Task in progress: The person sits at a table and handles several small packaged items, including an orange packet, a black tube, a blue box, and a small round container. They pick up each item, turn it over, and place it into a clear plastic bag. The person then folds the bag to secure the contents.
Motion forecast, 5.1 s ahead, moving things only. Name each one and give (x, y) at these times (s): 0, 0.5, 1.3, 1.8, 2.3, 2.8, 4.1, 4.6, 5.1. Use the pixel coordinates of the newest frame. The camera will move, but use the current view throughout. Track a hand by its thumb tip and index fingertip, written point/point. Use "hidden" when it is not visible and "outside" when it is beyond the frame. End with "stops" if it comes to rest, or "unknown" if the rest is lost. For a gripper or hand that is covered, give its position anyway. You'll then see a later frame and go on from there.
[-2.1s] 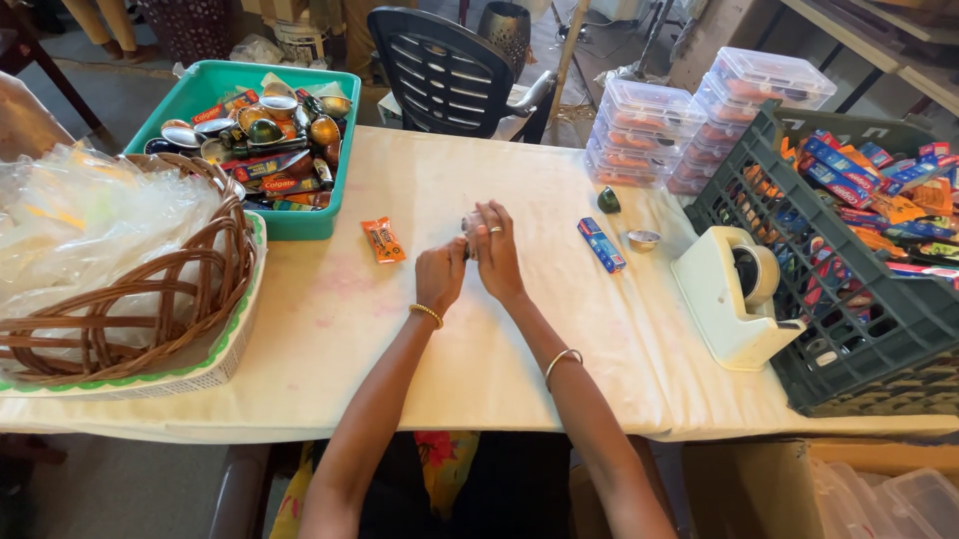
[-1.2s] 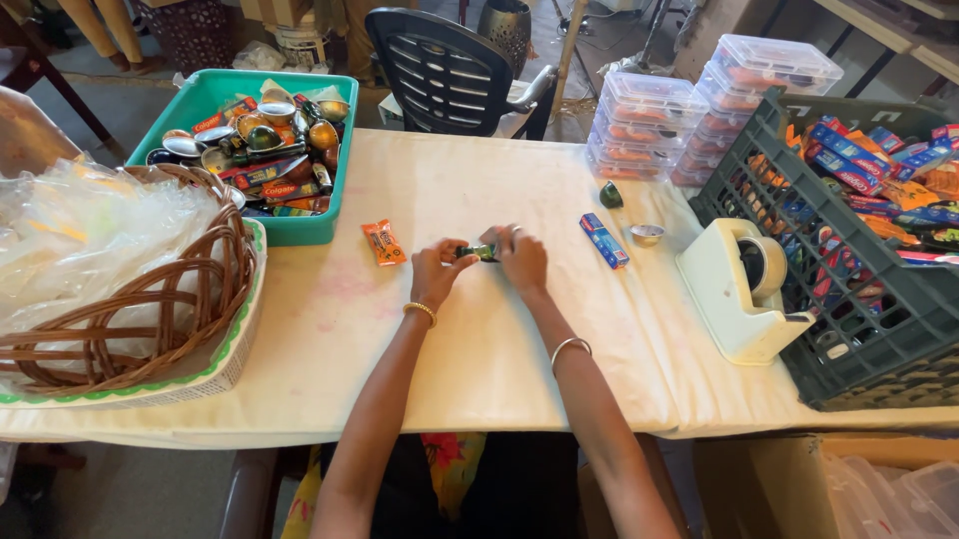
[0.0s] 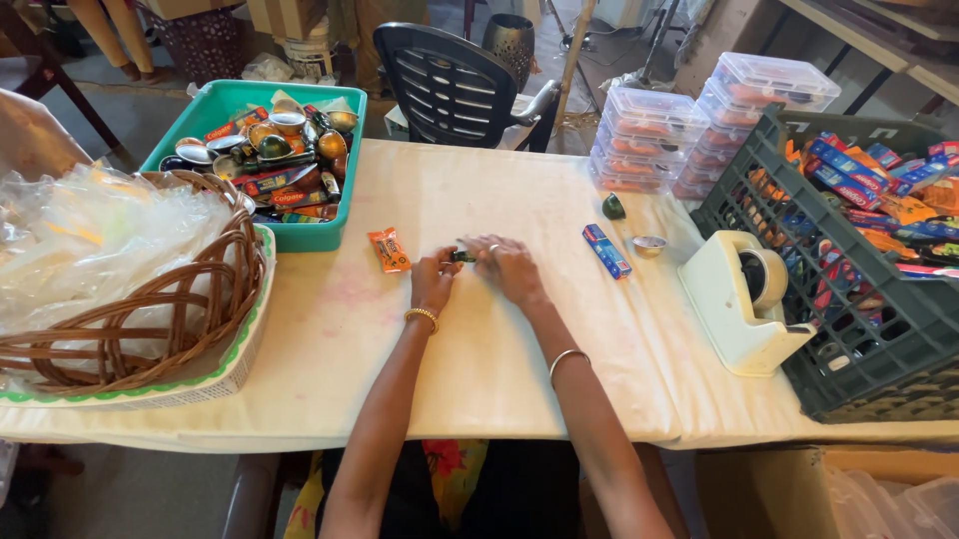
black tube: (463, 256) (448, 254) (463, 250) (460, 252) (457, 255) (461, 250) (471, 256) (455, 256) (479, 243)
small folded brown cloth: (477, 247) (462, 250) (478, 241) (467, 268) (481, 287) (491, 296) (499, 299) (471, 266) (517, 259)
left hand: (459, 263)/(456, 247) (456, 265)/(457, 250) (460, 252)/(449, 257) (449, 244)/(445, 261) (454, 246)/(455, 244) (456, 248)/(457, 240) (467, 243)/(461, 252) (441, 234)/(440, 267) (446, 236)/(455, 233)
right hand: (476, 262)/(473, 238) (468, 261)/(459, 239) (480, 246)/(477, 239) (465, 259)/(459, 250) (459, 264)/(466, 256) (454, 264)/(470, 275) (453, 275)/(473, 283) (466, 257)/(483, 255) (518, 214)/(498, 248)

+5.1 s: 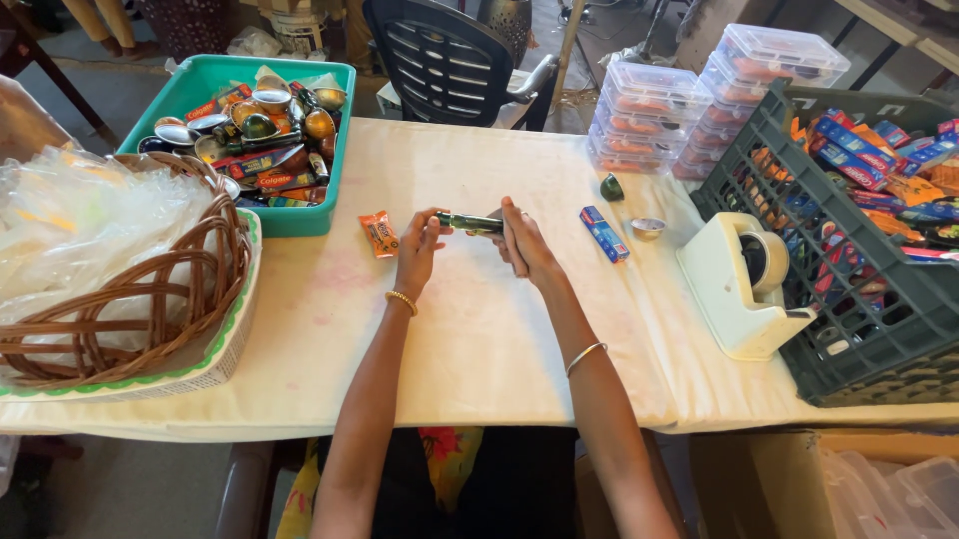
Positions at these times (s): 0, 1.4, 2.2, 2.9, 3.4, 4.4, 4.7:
black tube: (470, 223) (484, 245) (430, 207) (390, 222) stops
blue and red toothpaste box: (604, 234) (604, 234) (604, 234) (460, 231) (441, 231) stops
small folded brown cloth: (509, 240) (500, 227) (576, 191) (465, 218) (449, 223) (457, 247) (476, 237)
left hand: (437, 216)/(446, 214) (493, 249)/(485, 232) (420, 242)/(439, 200) (434, 238)/(435, 201) (448, 230)/(440, 225) (442, 217)/(437, 225) (440, 214)/(437, 222)
right hand: (510, 194)/(491, 229) (498, 219)/(500, 218) (560, 200)/(570, 190) (475, 227)/(480, 215) (450, 243)/(446, 211) (466, 235)/(461, 217) (486, 216)/(489, 218)

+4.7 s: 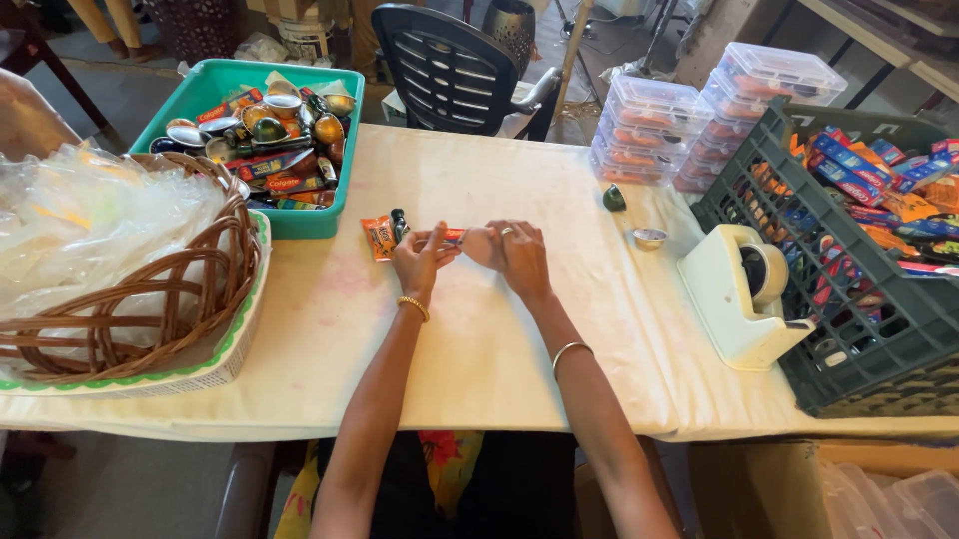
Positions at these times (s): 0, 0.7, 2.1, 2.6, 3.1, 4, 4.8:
blue and red toothpaste box: (445, 237) (457, 249) (462, 239) (469, 232) (452, 218) (483, 206) (497, 270)
small folded brown cloth: (481, 247) (482, 269) (489, 249) (508, 229) (478, 242) (453, 257) (508, 258)
left hand: (445, 223)/(442, 231) (459, 232)/(453, 242) (446, 223)/(451, 237) (469, 236)/(452, 218) (462, 231)/(476, 230) (464, 234)/(469, 226) (503, 262)/(491, 258)
right hand: (491, 226)/(494, 229) (456, 269)/(464, 275) (470, 250)/(488, 225) (501, 210)/(527, 221) (474, 244)/(488, 230) (447, 262)/(437, 227) (498, 233)/(498, 251)

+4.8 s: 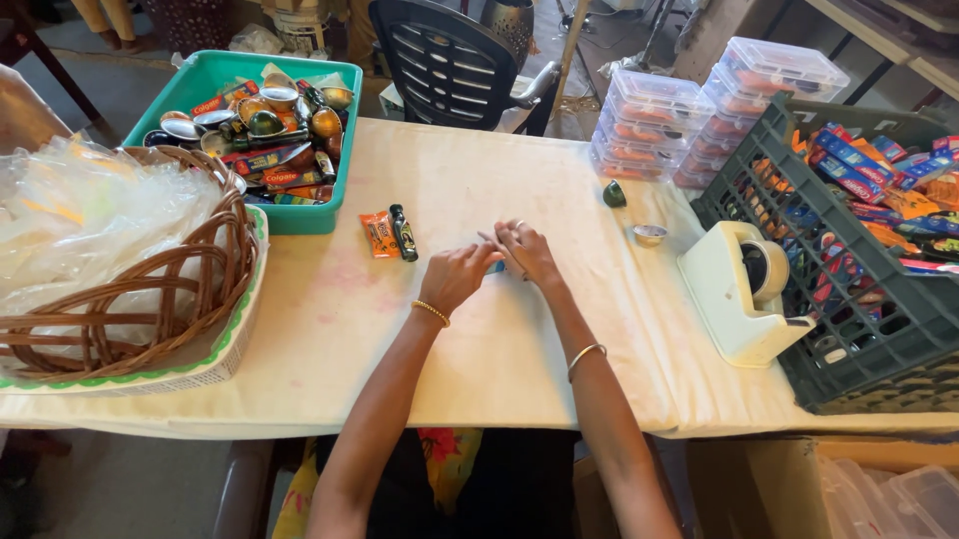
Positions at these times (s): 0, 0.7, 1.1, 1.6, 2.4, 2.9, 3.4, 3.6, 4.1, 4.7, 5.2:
blue and red toothpaste box: (494, 265) (463, 258) (475, 263) (476, 243) (494, 259) (472, 246) (458, 237) (458, 231) (453, 230) (445, 228) (439, 227)
small folded brown cloth: (505, 253) (520, 253) (496, 288) (547, 250) (494, 247) (500, 250) (476, 246) (477, 242) (483, 245) (456, 233) (464, 231)
left hand: (500, 257)/(488, 253) (453, 230)/(458, 224) (474, 250)/(476, 232) (461, 228)/(471, 248) (480, 264)/(490, 246) (466, 250)/(465, 237) (469, 244)/(463, 222) (461, 235)/(461, 204) (439, 222)/(438, 209) (443, 222)/(441, 220) (420, 210)/(424, 213)
right hand: (495, 227)/(495, 246) (460, 244)/(474, 259) (460, 261)/(473, 284) (492, 229)/(497, 231) (480, 279)/(499, 265) (480, 272)/(505, 236) (473, 243)/(484, 232) (465, 249)/(485, 235) (474, 261)/(495, 241) (449, 246)/(462, 219) (451, 246)/(469, 218)

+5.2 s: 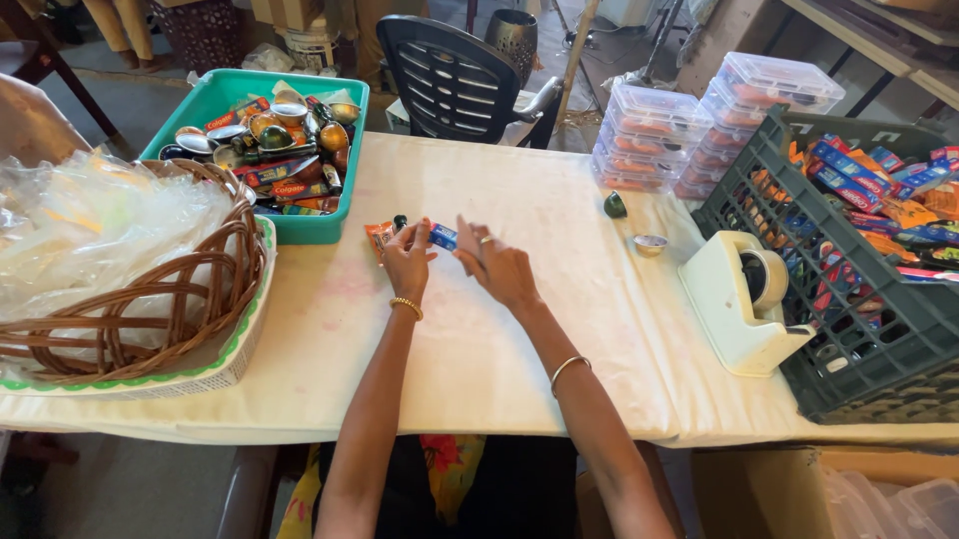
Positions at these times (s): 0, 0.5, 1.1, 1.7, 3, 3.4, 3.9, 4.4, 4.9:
blue and red toothpaste box: (444, 237) (510, 245) (506, 245) (510, 211) (511, 261) (511, 263) (511, 268) (497, 208) (477, 250)
small folded brown cloth: (468, 240) (539, 223) (539, 233) (504, 232) (541, 243) (536, 247) (531, 243) (500, 230) (493, 255)
left hand: (425, 220)/(428, 223) (495, 253)/(489, 248) (489, 252)/(483, 237) (476, 258)/(472, 243) (489, 257)/(494, 285) (498, 263)/(499, 281) (501, 273)/(501, 292) (472, 249)/(478, 258) (474, 250)/(470, 240)
right hand: (455, 255)/(472, 227) (556, 206)/(537, 231) (553, 212)/(538, 245) (497, 223)/(479, 224) (563, 216)/(546, 222) (539, 218)/(524, 228) (534, 217)/(517, 227) (491, 225)/(482, 238) (483, 260)/(492, 245)

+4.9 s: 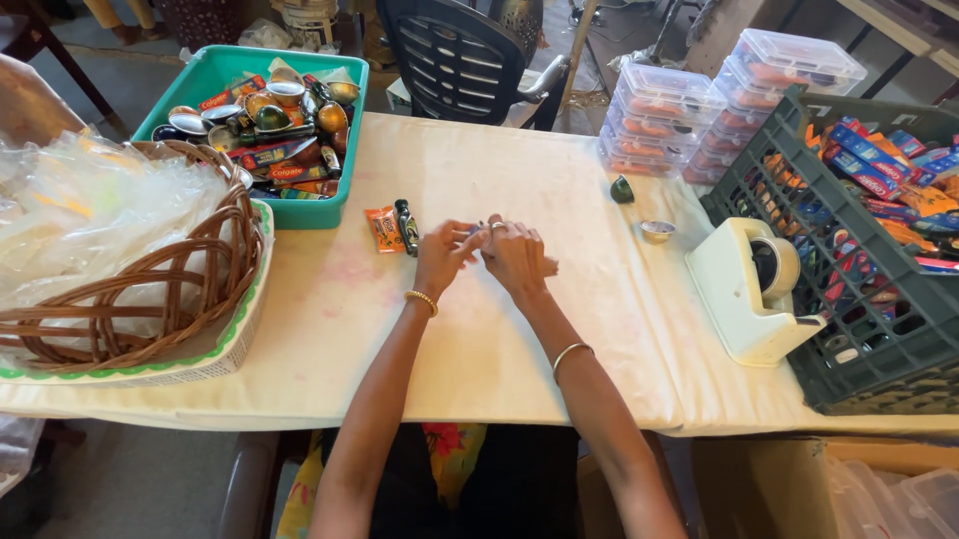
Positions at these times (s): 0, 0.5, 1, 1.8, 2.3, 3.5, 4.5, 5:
blue and red toothpaste box: (478, 231) (463, 231) (468, 238) (473, 225) (449, 222) (436, 221) stops
small round foil-lidded container: (656, 231) (656, 231) (656, 231) (656, 231) hidden (477, 245) (484, 237) (487, 233)
small folded brown cloth: (494, 237) (494, 237) (538, 254) (518, 228) hidden (489, 239) (482, 237) hidden
left hand: (475, 231)/(471, 220) (466, 225)/(452, 226) (482, 246)/(460, 252) (449, 216)/(449, 223) (439, 229)/(428, 208) (465, 228)/(479, 228) (475, 237)/(485, 232) (487, 238)/(490, 221)
right hand: (484, 241)/(494, 226) (494, 231)/(501, 226) (476, 246)/(480, 236) (500, 234)/(510, 214) (653, 204)/(686, 188) (482, 229)/(475, 221) (488, 226)/(487, 199) (492, 222)/(477, 205)

